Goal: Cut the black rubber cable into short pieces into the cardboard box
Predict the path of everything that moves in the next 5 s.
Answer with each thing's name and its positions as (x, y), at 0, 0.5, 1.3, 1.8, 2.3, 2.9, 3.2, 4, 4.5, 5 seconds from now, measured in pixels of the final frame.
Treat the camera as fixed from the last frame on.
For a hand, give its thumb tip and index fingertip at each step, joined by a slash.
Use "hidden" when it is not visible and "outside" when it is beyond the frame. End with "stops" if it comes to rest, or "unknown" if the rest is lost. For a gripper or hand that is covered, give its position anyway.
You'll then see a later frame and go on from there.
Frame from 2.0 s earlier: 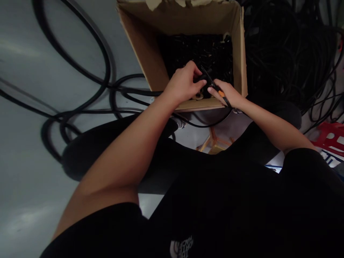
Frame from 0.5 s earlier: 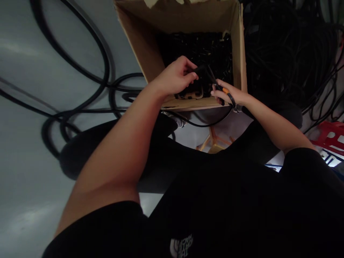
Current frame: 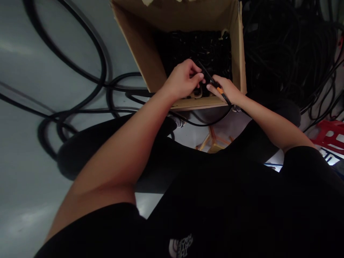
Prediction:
black and orange scissors: (214, 84) (214, 84) (214, 78) (220, 79) (212, 75) (208, 83) (210, 82) (214, 82) stops
long black rubber cable: (198, 73) (197, 76) (191, 61) (181, 44) (180, 52) (192, 71) (191, 67) (196, 72) (196, 75) (192, 75)
left hand: (210, 73)/(201, 75) (205, 80)/(199, 78) (206, 64)/(197, 64) (183, 52)/(181, 47) (182, 59)/(180, 59) (193, 71)/(192, 74) (197, 75)/(193, 63) (197, 70)/(199, 74) (199, 69)/(199, 80) (201, 67)/(199, 79)
right hand: (197, 87)/(211, 87) (197, 90)/(214, 88) (200, 85)/(205, 80) (203, 73)/(217, 86) (198, 85)/(206, 83) (204, 96)/(201, 86) (199, 93)/(203, 86) (200, 90)/(212, 88) (198, 89)/(211, 89) (199, 92)/(210, 90)

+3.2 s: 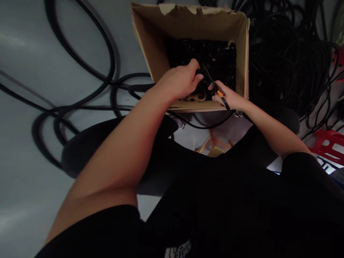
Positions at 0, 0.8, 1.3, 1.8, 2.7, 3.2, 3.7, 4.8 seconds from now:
long black rubber cable: (199, 72) (204, 77) (203, 80) (200, 79) (203, 76) (200, 74) (198, 68) (202, 73)
left hand: (204, 80)/(201, 69) (205, 75)/(206, 79) (207, 74)/(206, 85) (210, 73)/(205, 84) (219, 74)/(211, 70) (205, 78)/(204, 74) (206, 75)/(204, 69) (213, 80)/(205, 72)
right hand: (205, 97)/(209, 91) (207, 94)/(217, 92) (205, 92)/(217, 93) (205, 95)/(216, 94) (201, 93)/(212, 91) (204, 92)/(214, 92) (205, 93)/(215, 94) (205, 90)/(213, 92)

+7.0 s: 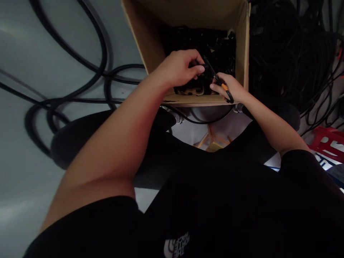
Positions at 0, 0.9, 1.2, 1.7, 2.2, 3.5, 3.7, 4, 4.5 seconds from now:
long black rubber cable: (198, 66) (201, 69) (197, 61) (197, 61) (203, 73) (197, 66) (197, 62) (198, 66) (199, 67)
left hand: (210, 71)/(207, 68) (207, 71)/(207, 70) (209, 66)/(206, 55) (211, 68)/(210, 59) (210, 78)/(210, 83) (213, 70)/(198, 71) (208, 70)/(198, 67) (212, 74)/(202, 66) (200, 71)/(201, 67)
right hand: (200, 83)/(213, 86) (202, 89)/(209, 85) (199, 81)/(211, 82) (205, 81)/(211, 83) (201, 92)/(208, 85) (201, 86)/(213, 86) (203, 83)/(210, 85) (200, 89)/(208, 87) (202, 80)/(210, 85)

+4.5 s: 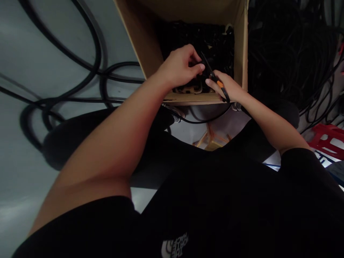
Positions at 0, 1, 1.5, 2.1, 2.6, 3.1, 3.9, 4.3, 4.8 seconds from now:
long black rubber cable: (197, 64) (197, 71) (196, 62) (197, 64) (194, 65) (196, 62) (198, 67) (198, 74) (195, 56)
left hand: (198, 68)/(199, 64) (201, 65)/(202, 78) (198, 66)/(198, 61) (201, 68)/(198, 67) (199, 60)/(196, 72) (200, 67)/(201, 64) (203, 70)/(200, 69) (202, 67)/(201, 74) (196, 62)/(191, 51)
right hand: (200, 77)/(208, 83) (199, 86)/(208, 85) (198, 88)/(206, 84) (199, 79)/(209, 83) (200, 80)/(210, 84) (197, 86)/(204, 83) (198, 83)/(209, 84) stops

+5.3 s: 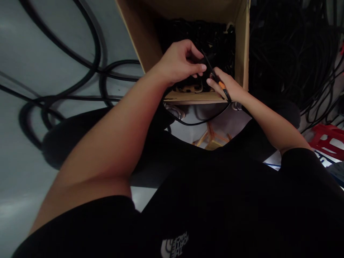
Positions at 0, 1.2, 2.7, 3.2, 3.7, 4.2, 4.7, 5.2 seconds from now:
long black rubber cable: (198, 62) (195, 69) (196, 59) (201, 67) (198, 63) (198, 64) (198, 61) (202, 69)
left hand: (205, 69)/(199, 59) (198, 66)/(199, 70) (201, 67)/(199, 69) (207, 74)/(203, 69) (207, 70)/(197, 61) (210, 73)/(203, 77) (207, 70)/(198, 63) (214, 77)/(203, 67)
right hand: (196, 81)/(206, 82) (201, 80)/(210, 82) (205, 79)/(210, 82) (204, 86)/(208, 83) (201, 77)/(212, 81) (205, 84)/(213, 82) (207, 85)/(210, 82) (206, 89)/(206, 83)

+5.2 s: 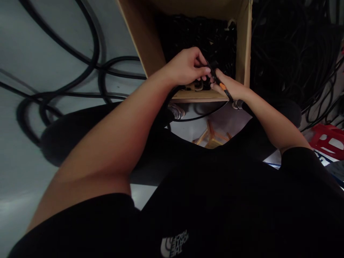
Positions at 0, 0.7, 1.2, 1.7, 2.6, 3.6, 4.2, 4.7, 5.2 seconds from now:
black and orange scissors: (218, 81) (219, 80) (220, 78) (220, 79) (221, 75) (221, 75) (220, 75) (219, 78) (220, 74)
long black rubber cable: (203, 67) (202, 66) (199, 63) (199, 64) (196, 51) (202, 60) (202, 63) (200, 69) (199, 70)
left hand: (215, 75)/(204, 65) (214, 73)/(204, 65) (205, 69)/(200, 63) (198, 68)/(205, 69) (196, 50)/(198, 61) (210, 68)/(202, 63) (206, 63)/(201, 67) (213, 69)/(204, 71) (208, 64)/(201, 69)
right hand: (207, 87)/(207, 81) (208, 85)/(209, 81) (205, 80)/(212, 79) (204, 85)/(213, 82) (204, 78)/(211, 79) (200, 79)/(213, 77) (202, 77)/(211, 74) (199, 82)/(211, 78) (202, 75)/(211, 77)

